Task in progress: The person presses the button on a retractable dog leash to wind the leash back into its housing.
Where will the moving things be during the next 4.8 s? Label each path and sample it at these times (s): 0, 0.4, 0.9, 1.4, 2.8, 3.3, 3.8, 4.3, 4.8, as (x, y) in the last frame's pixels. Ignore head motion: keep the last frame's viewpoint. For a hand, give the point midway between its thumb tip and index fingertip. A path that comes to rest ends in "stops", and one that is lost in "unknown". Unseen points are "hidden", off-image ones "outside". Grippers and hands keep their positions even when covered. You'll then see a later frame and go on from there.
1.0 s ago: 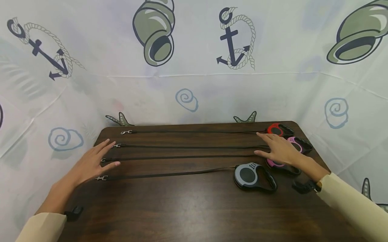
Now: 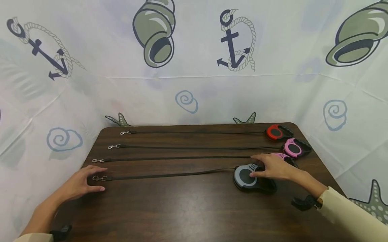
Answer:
gray retractable dog leash: (250, 177) (250, 177) (249, 178) (249, 178) (253, 169) (254, 168) (257, 160) (262, 154) (264, 152)
left hand: (102, 179) (102, 179) (104, 178) (103, 178) (101, 178) (97, 172) (98, 166) (101, 160) (105, 157)
right hand: (246, 166) (244, 169) (242, 172) (244, 172) (249, 161) (251, 156) (256, 147) (260, 142) (264, 139)

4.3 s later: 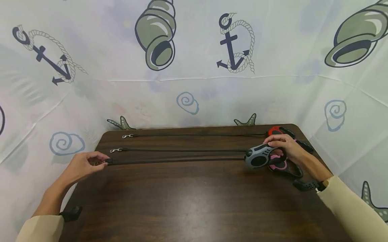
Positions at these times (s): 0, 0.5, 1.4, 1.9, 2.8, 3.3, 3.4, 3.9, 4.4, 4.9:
gray retractable dog leash: (262, 157) (264, 155) (263, 153) (257, 153) (249, 155) (245, 157) (243, 157) (238, 158) (231, 158) (224, 157)
left hand: (103, 163) (106, 160) (111, 157) (117, 156) (125, 155) (129, 157) (130, 156) (135, 157) (141, 157) (147, 157)
right hand: (261, 144) (264, 141) (261, 144) (255, 144) (247, 147) (244, 148) (243, 149) (237, 150) (229, 151) (223, 150)

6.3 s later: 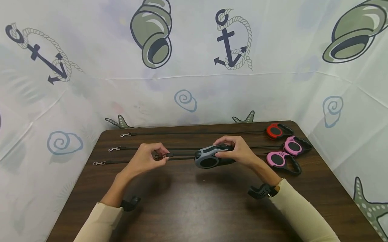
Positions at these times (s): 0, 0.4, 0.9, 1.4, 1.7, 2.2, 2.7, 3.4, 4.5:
gray retractable dog leash: (212, 158) (208, 158) (204, 158) (203, 158) (203, 159) (203, 160) (199, 168) (194, 175) (186, 177)
left hand: (163, 157) (168, 157) (174, 157) (177, 158) (178, 159) (183, 159) (184, 166) (179, 169) (172, 173)
right hand: (210, 150) (207, 150) (203, 150) (202, 151) (202, 152) (202, 152) (197, 157) (192, 162) (186, 167)

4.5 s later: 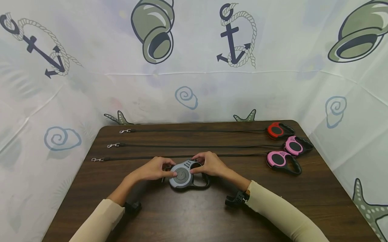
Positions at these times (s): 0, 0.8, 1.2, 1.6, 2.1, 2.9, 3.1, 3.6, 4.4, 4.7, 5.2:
left hand: (172, 171) (170, 171) (159, 163) (144, 158) (122, 156) (103, 154) (101, 154) (98, 156) (100, 157) (102, 159) (103, 160)
right hand: (186, 165) (188, 165) (200, 159) (216, 155) (239, 152) (265, 153) (269, 154) (272, 155) (274, 160) (272, 162) (270, 158)

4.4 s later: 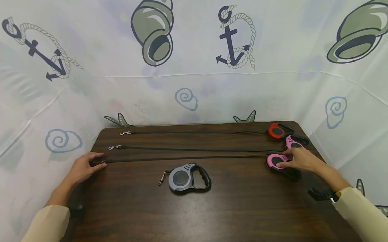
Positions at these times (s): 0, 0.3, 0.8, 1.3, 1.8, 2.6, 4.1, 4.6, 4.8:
pink retractable dog leash: (279, 163) (279, 164) (277, 161) (278, 159) (281, 156) (282, 154) (289, 149) stops
left hand: (101, 159) (103, 161) (103, 162) (102, 163) (96, 161) (95, 161) (93, 155) stops
right hand: (274, 161) (273, 163) (270, 159) (271, 156) (275, 155) (277, 152) unknown

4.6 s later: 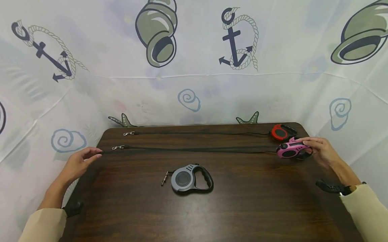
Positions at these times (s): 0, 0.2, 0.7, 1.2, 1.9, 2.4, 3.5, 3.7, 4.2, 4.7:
pink retractable dog leash: (292, 150) (293, 149) (290, 149) (284, 149) (277, 148) (270, 148) (257, 149) (254, 149) (249, 149) (243, 153)
left hand: (97, 154) (98, 153) (100, 153) (105, 154) (113, 151) (119, 151) (136, 152) (138, 152) (145, 152) (152, 153)

